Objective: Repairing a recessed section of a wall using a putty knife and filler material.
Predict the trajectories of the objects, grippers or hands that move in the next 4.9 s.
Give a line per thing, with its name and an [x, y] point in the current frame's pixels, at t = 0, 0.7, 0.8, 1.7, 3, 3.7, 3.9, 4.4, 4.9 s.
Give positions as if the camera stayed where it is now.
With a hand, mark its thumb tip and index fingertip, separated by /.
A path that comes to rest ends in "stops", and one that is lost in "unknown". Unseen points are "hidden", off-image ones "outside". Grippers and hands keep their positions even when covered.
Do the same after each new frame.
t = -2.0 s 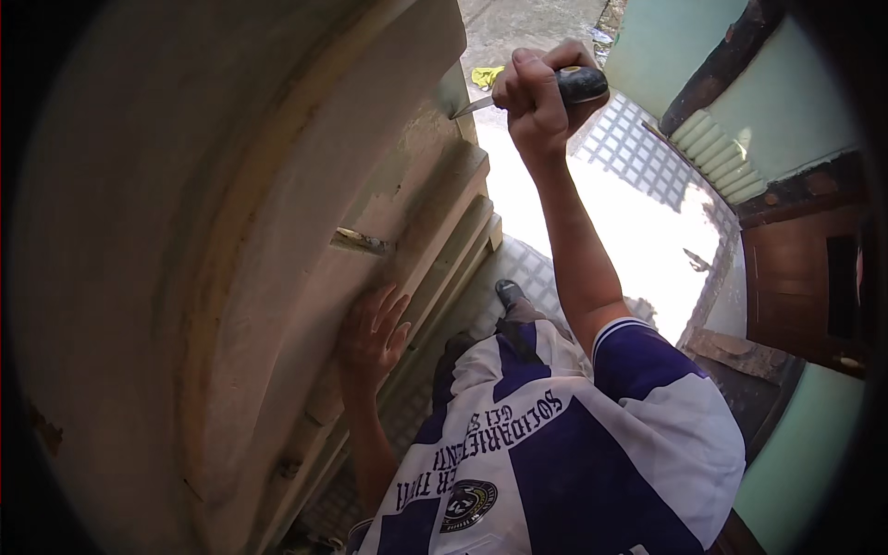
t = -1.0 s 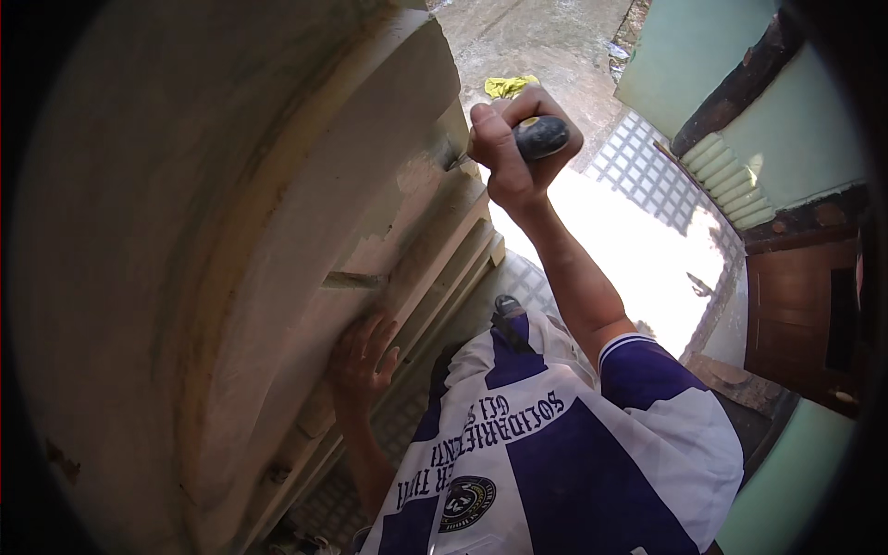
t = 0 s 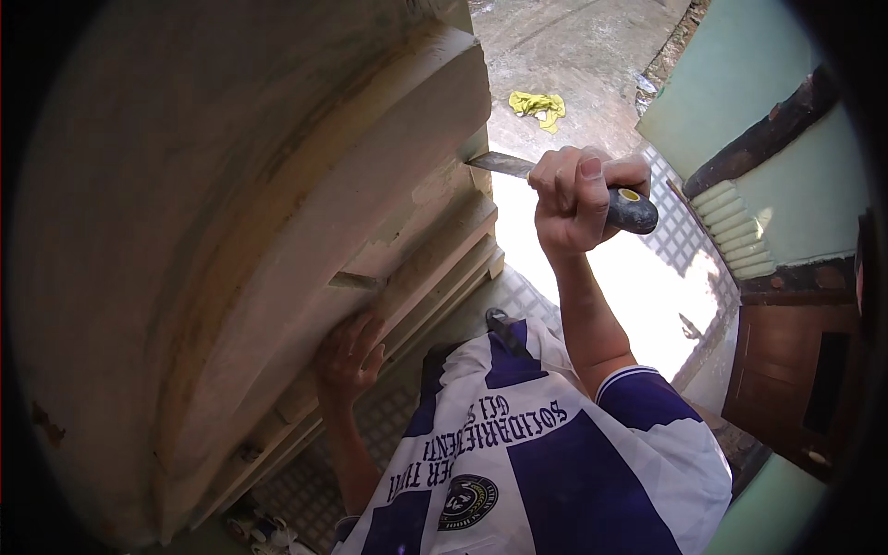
putty knife with black handle: [576, 189] [488, 278] [465, 251] [485, 214] [543, 213] [537, 213] [531, 215] [513, 213] [510, 234]
left hand: [376, 347]/[379, 321] [380, 365]/[382, 339] stops
right hand: [578, 158]/[597, 181] [454, 244]/[474, 269] [434, 217]/[448, 238] [463, 175]/[475, 210] [554, 175]/[563, 208] [546, 188]/[553, 220] [534, 181]/[540, 220] [490, 181]/[500, 216] [487, 212]/[495, 242]

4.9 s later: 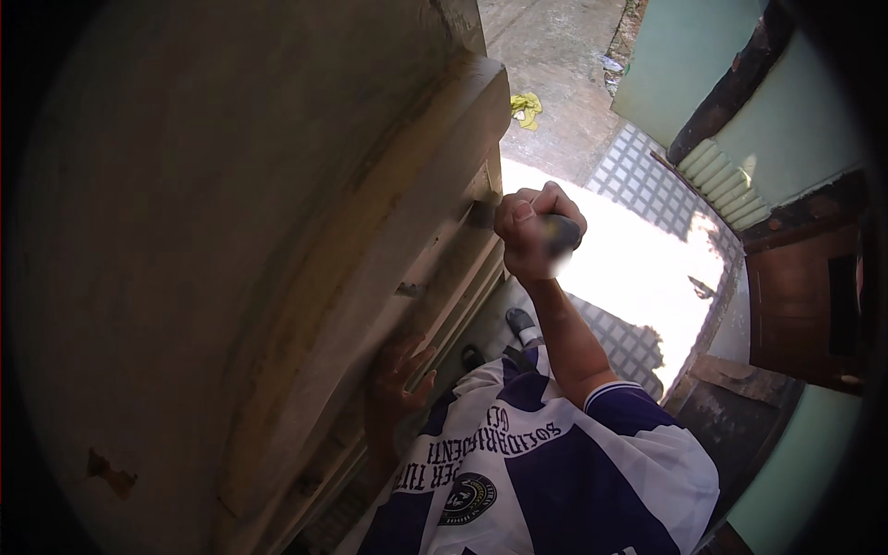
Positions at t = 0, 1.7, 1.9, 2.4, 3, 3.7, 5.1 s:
putty knife with black handle: [534, 225] [554, 238] [544, 219] [536, 210] [535, 201] [509, 209] [519, 246]
left hand: [429, 377]/[430, 352] [443, 378]/[444, 348] [440, 379]/[434, 346] [442, 377]/[438, 350] [438, 372]/[439, 349] [430, 356]/[421, 340] [336, 401]/[359, 404]
right hand: [512, 210]/[522, 235] [513, 225]/[530, 242] [528, 179]/[533, 214] [552, 167]/[557, 203] [542, 164]/[548, 198] [479, 236]/[510, 228] [513, 286]/[527, 254]

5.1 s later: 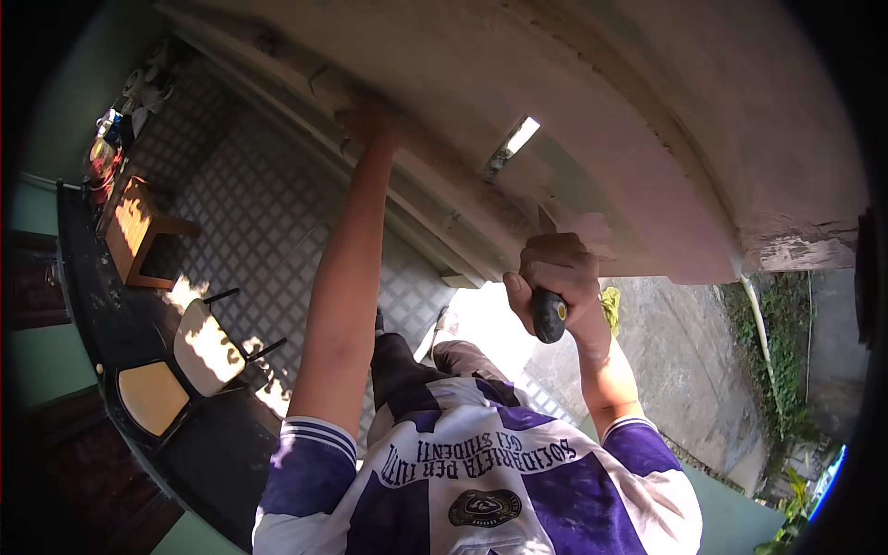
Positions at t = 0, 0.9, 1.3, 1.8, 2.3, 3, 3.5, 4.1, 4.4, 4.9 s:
putty knife with black handle: [548, 284] [540, 285] [538, 263] [545, 271] [567, 278] [583, 321] [565, 307] [575, 296] [571, 299] [561, 295]
right hand: [505, 273]/[537, 292] [504, 269]/[531, 289] [495, 268]/[522, 287] [507, 268]/[535, 289] [530, 255]/[551, 281] [558, 285]/[562, 306] [537, 272]/[549, 294] [544, 279]/[556, 297] [540, 280]/[553, 299] [528, 279]/[545, 297]

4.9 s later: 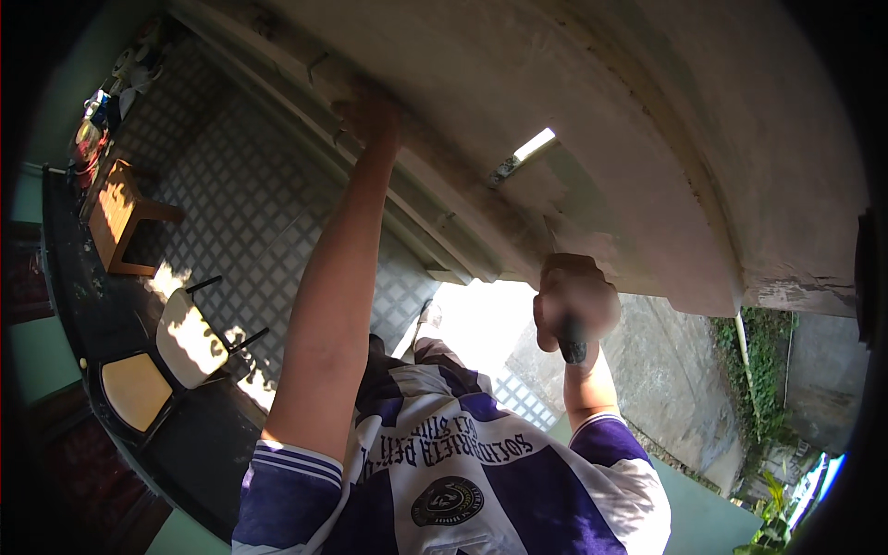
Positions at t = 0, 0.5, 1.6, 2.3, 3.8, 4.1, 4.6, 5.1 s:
putty knife with black handle: [569, 312] [559, 269] [570, 296] [563, 279] [565, 349] [560, 380] [584, 338] [575, 378]
left hand: [359, 75]/[342, 105] [361, 73]/[339, 105] [360, 76]/[335, 105] [360, 75]/[338, 105] [355, 73]/[350, 103] [363, 88]/[322, 107] [509, 258]/[493, 206] [535, 256]/[527, 204]
right hand: [540, 296]/[552, 312] [525, 266]/[541, 285] [533, 281]/[552, 299] [532, 273]/[552, 292] [532, 330]/[550, 350] [547, 395]/[547, 366] [585, 344]/[590, 334] [577, 375]/[580, 373]

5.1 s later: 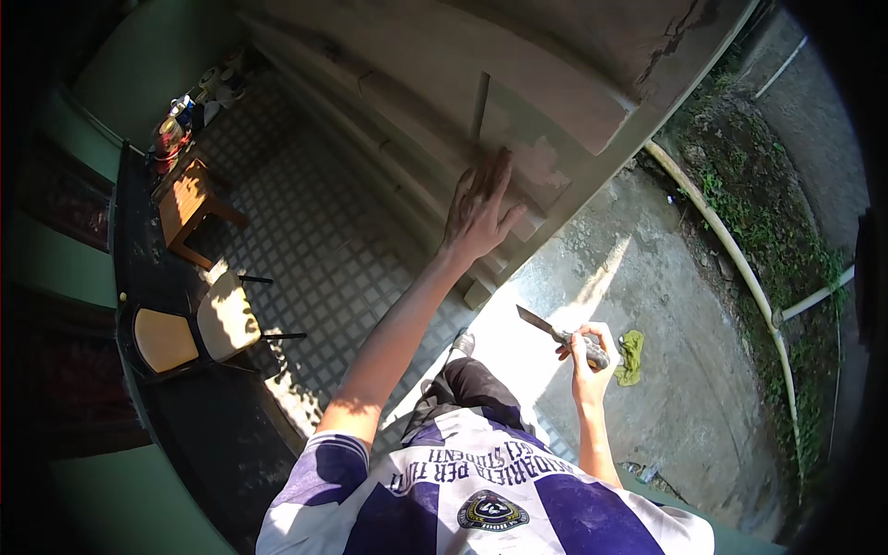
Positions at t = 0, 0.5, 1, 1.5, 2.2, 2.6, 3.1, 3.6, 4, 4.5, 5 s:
putty knife with black handle: [570, 341] [559, 320] [559, 252] [571, 205] [546, 226] [536, 208] [540, 218] [535, 210] [514, 183] [530, 198] [542, 189]
left hand: [519, 210]/[503, 160] [496, 302]/[482, 276] [483, 246]/[467, 226] [450, 153]/[422, 170] [451, 129]/[426, 148] stops
right hand: [572, 337]/[575, 336] [558, 332]/[569, 316] [555, 267]/[572, 251] [541, 199]/[552, 206] [516, 201]/[533, 222] [508, 189]/[521, 205] [511, 179]/[524, 199] [502, 180]/[514, 194] [498, 171]/[510, 188] [496, 167]/[507, 182] [507, 158]/[515, 178]

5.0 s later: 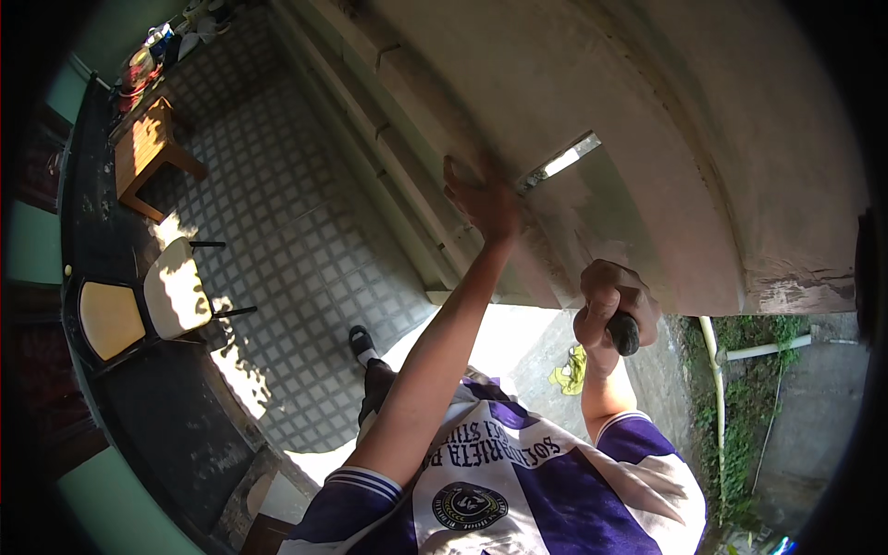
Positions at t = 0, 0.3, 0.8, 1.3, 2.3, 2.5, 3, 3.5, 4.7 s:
putty knife with black handle: [616, 316] [596, 291] [583, 287] [577, 290] [573, 287] [569, 282] [550, 325] [568, 365] [558, 320]
left hand: [483, 153]/[442, 158] [487, 152]/[446, 161] [484, 152]/[441, 158] [483, 153]/[440, 158] [482, 155]/[441, 159] [480, 154]/[439, 159] [474, 151]/[435, 156] [467, 144]/[426, 148] [466, 145]/[423, 145]
right hand: [589, 264]/[585, 284] [587, 273]/[580, 288] [568, 270]/[570, 288] [561, 262]/[566, 282] [540, 257]/[552, 280] [539, 251]/[550, 269] [510, 305]/[530, 320] [527, 343]/[562, 361] [515, 318]/[542, 330]

